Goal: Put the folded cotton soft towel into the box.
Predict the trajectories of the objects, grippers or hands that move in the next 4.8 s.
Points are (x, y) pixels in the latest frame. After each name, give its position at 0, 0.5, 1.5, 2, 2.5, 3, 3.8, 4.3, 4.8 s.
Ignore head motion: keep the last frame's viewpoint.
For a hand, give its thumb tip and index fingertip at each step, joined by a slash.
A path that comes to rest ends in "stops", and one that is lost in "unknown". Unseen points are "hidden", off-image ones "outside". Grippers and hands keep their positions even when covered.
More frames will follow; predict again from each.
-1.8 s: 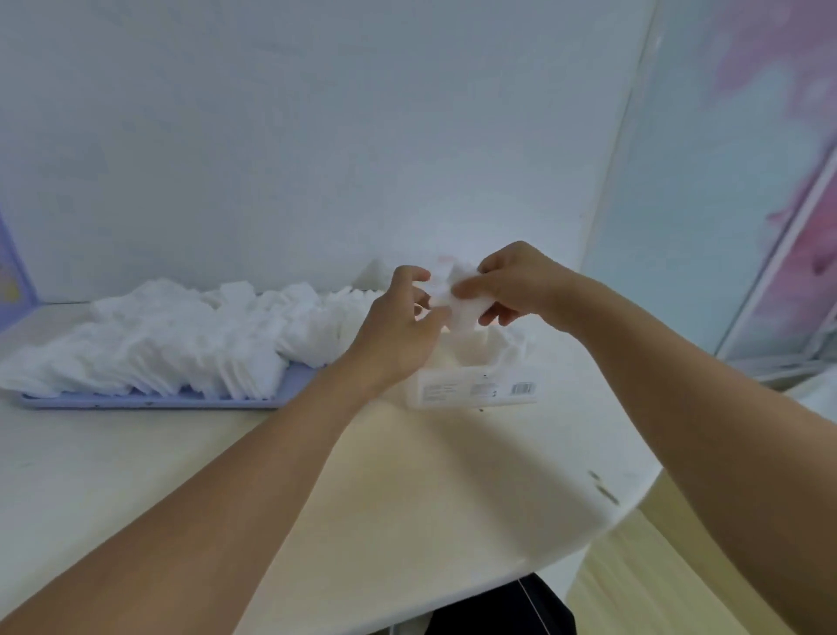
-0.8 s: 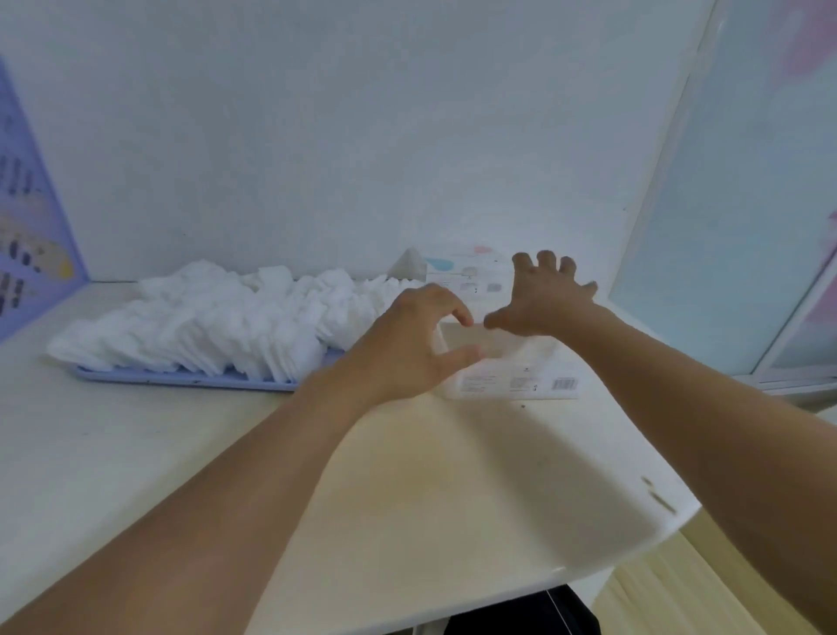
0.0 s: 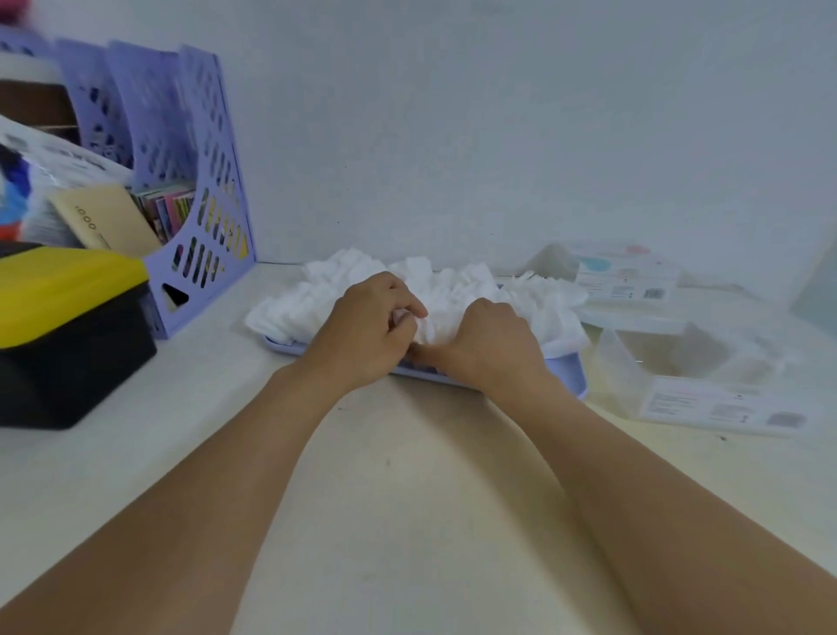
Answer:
stack of white cotton towels: (435, 327) (436, 342) (472, 324) (465, 333) (456, 310) (456, 327) (455, 314) (454, 326) (455, 325)
left hand: (404, 317)/(425, 317) (402, 338)/(422, 327) (486, 287)/(514, 312) (499, 264)/(522, 285) (429, 266)/(485, 289) (434, 252)/(508, 291) (473, 276)/(500, 292) (506, 353)/(503, 323) (485, 318)/(493, 316)
right hand: (404, 345)/(449, 355) (413, 315)/(483, 347) (479, 321)/(473, 319) (490, 240)/(447, 239) (495, 245)/(463, 226) (433, 297)/(427, 281) (433, 369)/(439, 243) (435, 381)/(423, 272) (434, 375)/(427, 273)

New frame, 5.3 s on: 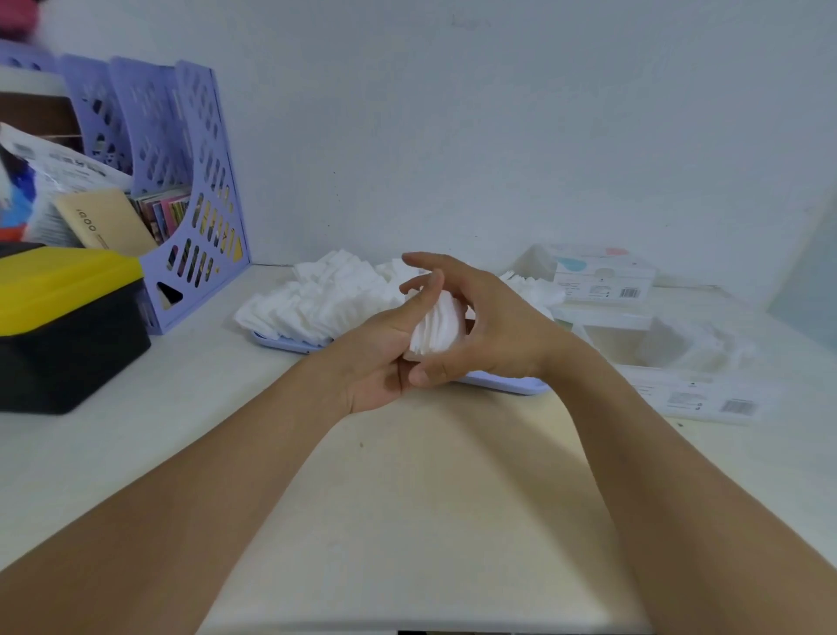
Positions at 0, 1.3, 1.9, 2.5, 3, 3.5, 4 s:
stack of white cotton towels: (435, 325) (442, 308) (446, 308) (447, 310) (437, 316) (433, 312) (445, 305)
left hand: (440, 272)/(472, 304) (415, 262)/(459, 297) (429, 276)/(462, 292) (430, 299)/(458, 300) (431, 279)/(465, 296) (435, 270)/(461, 287) (415, 274)/(452, 297)
right hand: (419, 379)/(406, 268) (420, 346)/(420, 284) (427, 338)/(424, 283) (424, 342)/(427, 289) (415, 359)/(414, 278) (419, 346)/(421, 284) (440, 318)/(442, 261)

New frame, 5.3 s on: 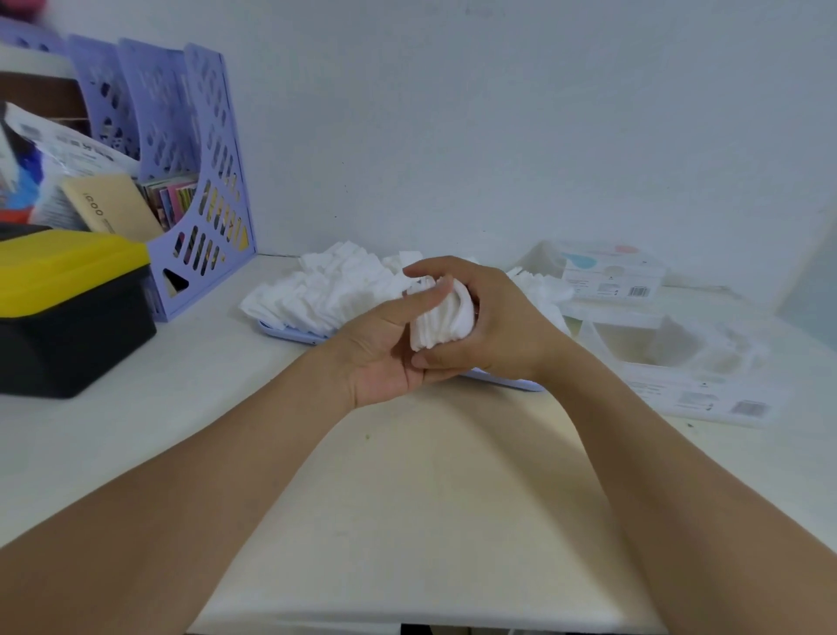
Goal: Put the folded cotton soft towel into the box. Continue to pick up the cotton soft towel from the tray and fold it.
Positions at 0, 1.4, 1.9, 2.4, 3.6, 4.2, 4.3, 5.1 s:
stack of white cotton towels: (442, 314) (437, 328) (435, 327) (538, 284) hidden hidden (643, 339) (637, 339)
left hand: (451, 286)/(470, 294) (475, 320)/(476, 330) (453, 372)/(481, 333) (506, 280)/(513, 274) (637, 377)/(616, 375) (638, 376)/(615, 371) (638, 376)/(616, 372) (342, 251)/(352, 258)
right hand: (418, 358)/(412, 274) (413, 383)/(402, 286) (462, 340)/(416, 294) (533, 287)/(525, 262) (624, 357)/(644, 312) (616, 334)/(644, 297) (616, 363)/(646, 333) (384, 312)/(435, 321)

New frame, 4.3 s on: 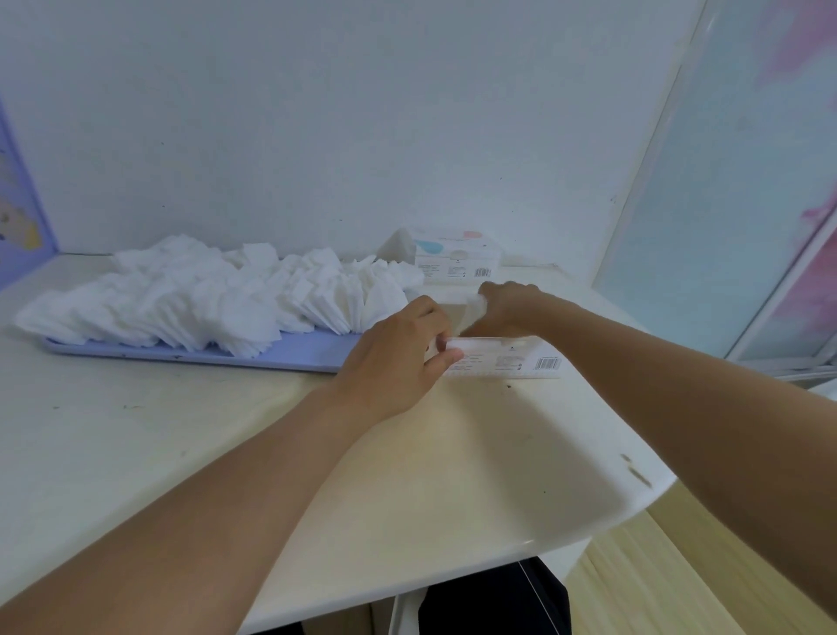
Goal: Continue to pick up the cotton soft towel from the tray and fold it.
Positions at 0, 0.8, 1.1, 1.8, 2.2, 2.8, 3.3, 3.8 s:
stack of white cotton towels: hidden (242, 313) (242, 313) (244, 324) (245, 324) (317, 269) (357, 300) (366, 278)
left hand: (461, 350)/(443, 349) (141, 247)/(157, 255) (151, 292)/(171, 280) (168, 337)/(218, 286) (171, 335)/(210, 269) (235, 226)/(279, 263) (344, 258)/(370, 268) (330, 261)/(373, 278)
right hand: (454, 339)/(482, 310) (203, 312)/(262, 317) (152, 340)/(235, 322) (199, 294)/(263, 323) (186, 291)/(251, 324) (300, 253)/(291, 264) (366, 281)/(346, 220) (330, 300)/(346, 246)

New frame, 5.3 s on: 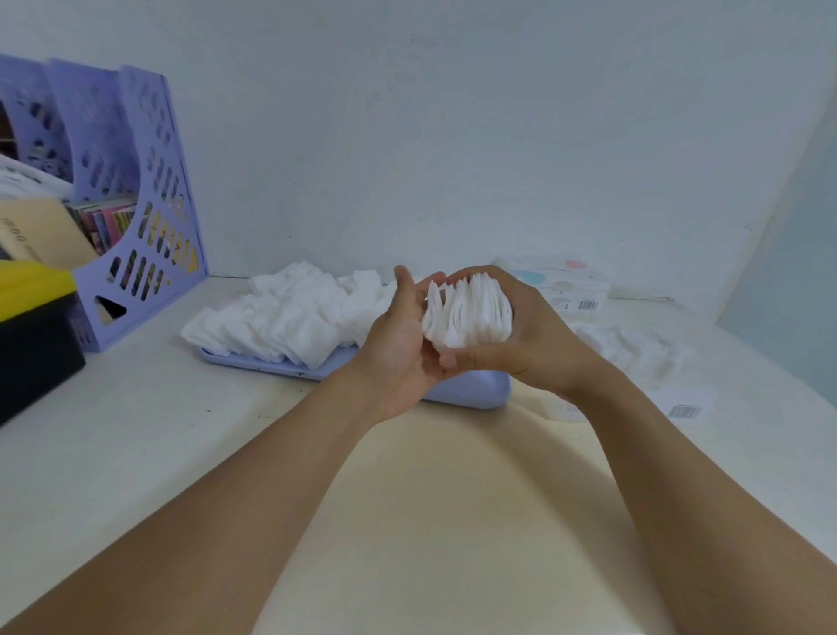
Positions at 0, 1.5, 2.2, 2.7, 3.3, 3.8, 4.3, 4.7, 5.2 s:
left hand: (402, 265)/(453, 275) (446, 282)/(478, 298) (438, 286)/(471, 298) (453, 304)/(478, 306) (434, 280)/(473, 298) (455, 285)/(476, 298) (464, 292)/(483, 310) (458, 287)/(477, 302) (469, 294)/(483, 308)
right hand: (446, 358)/(451, 291) (449, 352)/(449, 290) (459, 344)/(459, 286) (451, 342)/(458, 283) (457, 333)/(462, 278) (443, 359)/(449, 298) (434, 368)/(441, 286) (442, 339)/(457, 288) (431, 365)/(441, 296)

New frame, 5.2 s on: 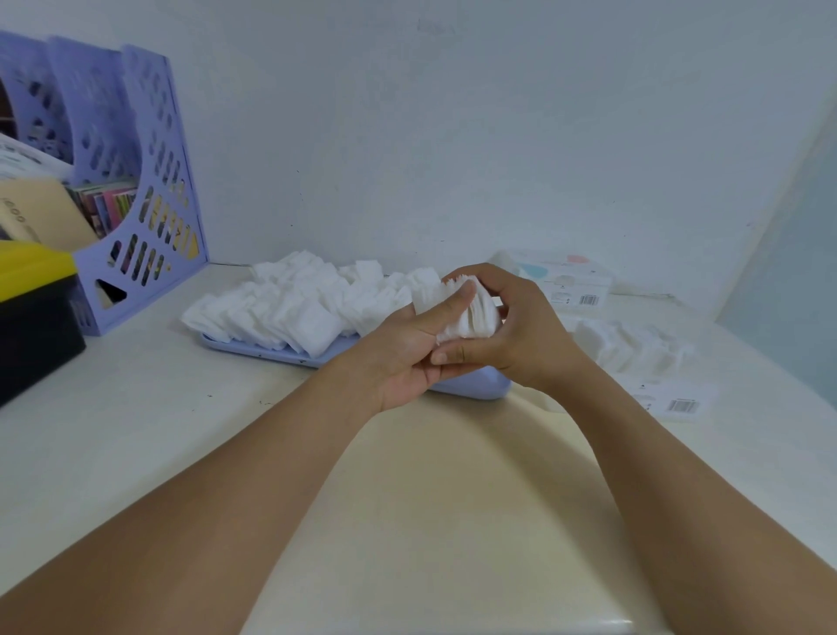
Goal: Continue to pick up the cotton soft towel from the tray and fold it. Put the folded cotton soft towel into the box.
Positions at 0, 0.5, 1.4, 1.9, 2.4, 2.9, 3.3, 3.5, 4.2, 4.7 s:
stack of white cotton towels: (463, 309) (458, 310) (473, 333) (502, 318) (590, 346) (581, 368) (589, 351) (578, 358) hidden hidden
left hand: (473, 284)/(486, 299) (480, 297)/(490, 301) (484, 368)/(481, 312) (494, 318)/(494, 284) (554, 393)/(564, 345) (551, 402)/(564, 365) (551, 406)/(571, 358) (552, 402)/(564, 355) (532, 381)/(555, 365) (536, 380)/(566, 356)
right hand: (433, 354)/(445, 286) (437, 353)/(457, 282) (490, 344)/(432, 286) (486, 309)/(503, 323) (551, 315)/(602, 316) (553, 350)/(589, 335) (558, 291)/(578, 298) (549, 319)/(549, 341) (551, 350)/(539, 357) (552, 337)/(569, 357)

